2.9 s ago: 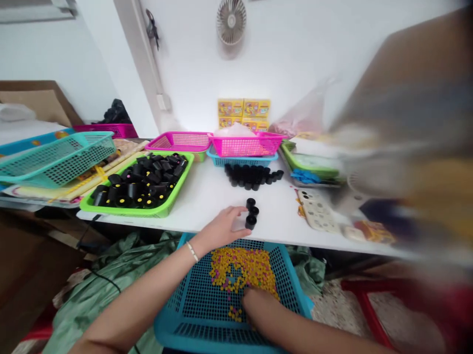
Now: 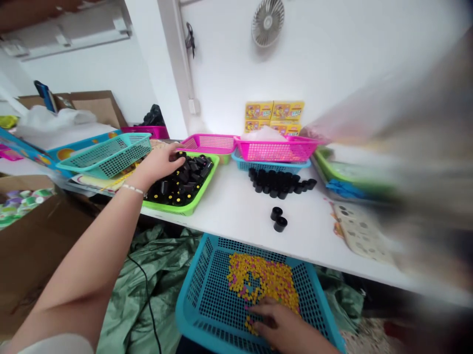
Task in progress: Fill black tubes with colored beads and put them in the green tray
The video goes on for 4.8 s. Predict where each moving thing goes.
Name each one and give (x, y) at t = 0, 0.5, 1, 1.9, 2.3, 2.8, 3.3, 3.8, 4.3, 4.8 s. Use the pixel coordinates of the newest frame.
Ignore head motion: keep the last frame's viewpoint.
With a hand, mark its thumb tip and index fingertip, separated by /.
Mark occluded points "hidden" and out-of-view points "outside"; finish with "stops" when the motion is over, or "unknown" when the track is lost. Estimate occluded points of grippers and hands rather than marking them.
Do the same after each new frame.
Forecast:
black tube: (280, 224) (280, 224) (268, 228) (255, 233) (256, 232) (256, 232) (256, 232) (197, 163) hidden hidden
black tube: (276, 213) (276, 213) (276, 213) (276, 213) (276, 213) (276, 213) (276, 213) (276, 213) (276, 213) (261, 219)
left hand: (187, 162)/(186, 151) (245, 195)/(249, 190) (275, 236)/(276, 230) (260, 245)/(259, 209) (262, 246)/(257, 207) (261, 246)/(257, 207) (261, 247)/(259, 209) (207, 169)/(207, 163) (250, 199)/(252, 189) (264, 228)/(268, 218)

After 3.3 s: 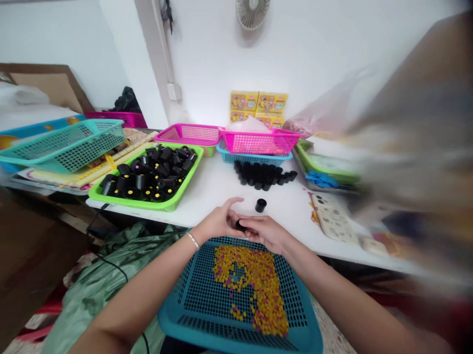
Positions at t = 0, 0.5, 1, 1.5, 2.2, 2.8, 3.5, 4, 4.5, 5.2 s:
black tube: (240, 225) (178, 155) hidden hidden hidden hidden hidden hidden hidden hidden
black tube: (261, 205) (261, 205) (261, 205) (246, 211) (239, 219) (240, 218) (240, 224) (238, 213) stops
pink bead: hidden hidden hidden hidden hidden hidden hidden hidden (261, 216) (240, 212)
left hand: (246, 239)/(243, 201) (189, 161)/(188, 155) (234, 192)/(236, 182) (248, 220)/(252, 210) (240, 229)/(239, 218) (241, 228)/(236, 219) (233, 227)/(240, 229) (240, 222)/(242, 211) (240, 221)/(241, 210) (240, 221)/(237, 214)
right hand: (239, 221)/(235, 221) (245, 290)/(238, 294) (261, 318)/(246, 305) (265, 320)/(254, 320) (245, 214)/(247, 204) (247, 222)/(236, 211) (246, 224)/(239, 222) (264, 213)/(266, 216) (268, 210)/(265, 210) (242, 212)/(240, 213)

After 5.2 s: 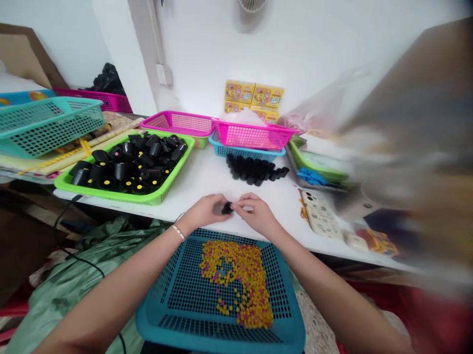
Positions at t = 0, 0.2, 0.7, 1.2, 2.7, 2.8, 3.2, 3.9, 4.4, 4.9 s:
bunch of black tubes: (255, 169) (255, 169) (255, 169) (255, 169) (255, 169) (255, 169) (253, 170) (251, 182) (253, 184) (255, 186)
left hand: (231, 215)/(228, 208) (231, 216)/(226, 209) (229, 217)/(224, 210) (230, 216)/(225, 210) (231, 153)/(229, 151) unknown
right hand: (234, 206)/(231, 207) (231, 206)/(229, 207) (227, 202)/(222, 200) (228, 204)/(225, 199) (275, 224)/(265, 221) (280, 211)/(271, 207) (282, 159)/(282, 159) (271, 181)/(265, 179) (252, 225)/(263, 201) (242, 289)/(234, 291)

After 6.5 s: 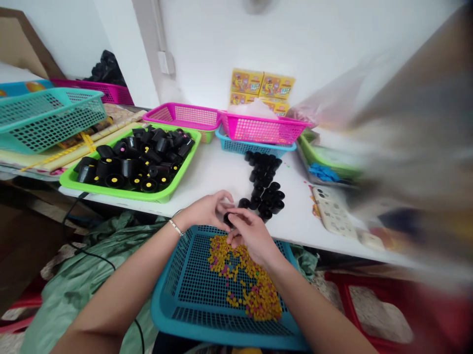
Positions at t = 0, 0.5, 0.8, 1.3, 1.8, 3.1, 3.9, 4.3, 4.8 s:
black tube: (229, 218) (228, 218) (229, 217) (161, 146) hidden hidden hidden hidden hidden
black tube: (244, 205) (244, 205) (244, 205) (244, 205) (239, 203) (227, 212) (221, 208) hidden hidden
left hand: (230, 233)/(236, 205) (230, 232)/(233, 203) (231, 233)/(234, 204) (170, 154)/(164, 136) (248, 217)/(250, 197) (227, 221)/(227, 212) (226, 221)/(230, 212) (145, 133)/(131, 110) (258, 218)/(261, 193)
right hand: (229, 214)/(227, 211) (229, 213)/(227, 210) (230, 214)/(227, 209) (242, 295)/(234, 290) (256, 301)/(250, 301) (229, 206)/(226, 202) (229, 209)/(228, 198) (241, 313)/(230, 300) unknown

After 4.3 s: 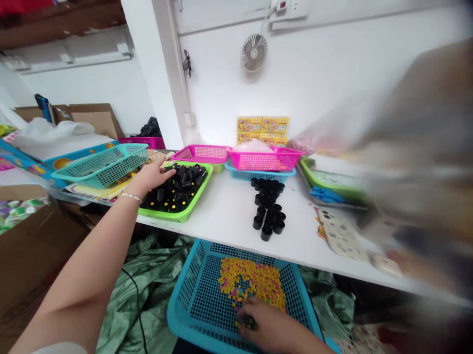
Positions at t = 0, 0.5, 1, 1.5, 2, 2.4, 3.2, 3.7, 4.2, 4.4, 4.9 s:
black tube: (257, 222) (258, 222) (237, 229) (235, 231) (233, 233) (232, 235) (223, 226) hidden hidden hidden hidden
black tube: (266, 233) (266, 233) (266, 233) (266, 233) (266, 233) (266, 233) (266, 233) (266, 233) (266, 233) (264, 235) (241, 233)
yellow bead: hidden hidden hidden (236, 227) (235, 229) (231, 228) (224, 224) hidden hidden hidden hidden
left hand: (175, 171)/(167, 157) (259, 236)/(261, 214) (238, 239)/(243, 218) (235, 241)/(240, 212) (233, 242)/(239, 211) (232, 245)/(238, 209) (223, 230)/(231, 216) (170, 166)/(168, 162) (261, 236)/(264, 222) (268, 243)/(267, 232) (242, 240)/(244, 230)

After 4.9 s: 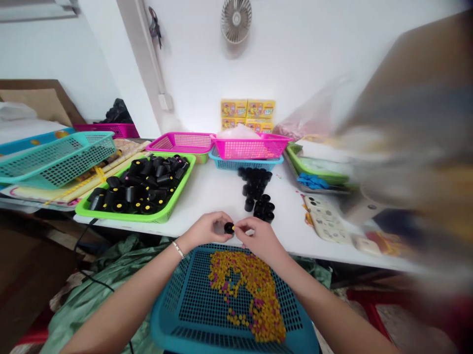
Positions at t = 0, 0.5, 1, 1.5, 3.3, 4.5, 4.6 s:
black tube: (249, 205) (249, 205) (249, 205) (249, 205) (224, 224) (222, 229) (223, 229)
left hand: (231, 236)/(232, 225) (229, 238)/(229, 226) (229, 239)/(227, 212) (229, 241)/(229, 213) (227, 233)/(229, 220) (223, 240)/(222, 200) (223, 240)/(222, 200)
right hand: (236, 230)/(234, 231) (227, 226)/(227, 226) (228, 225)/(223, 222) (228, 227)/(224, 222) unknown

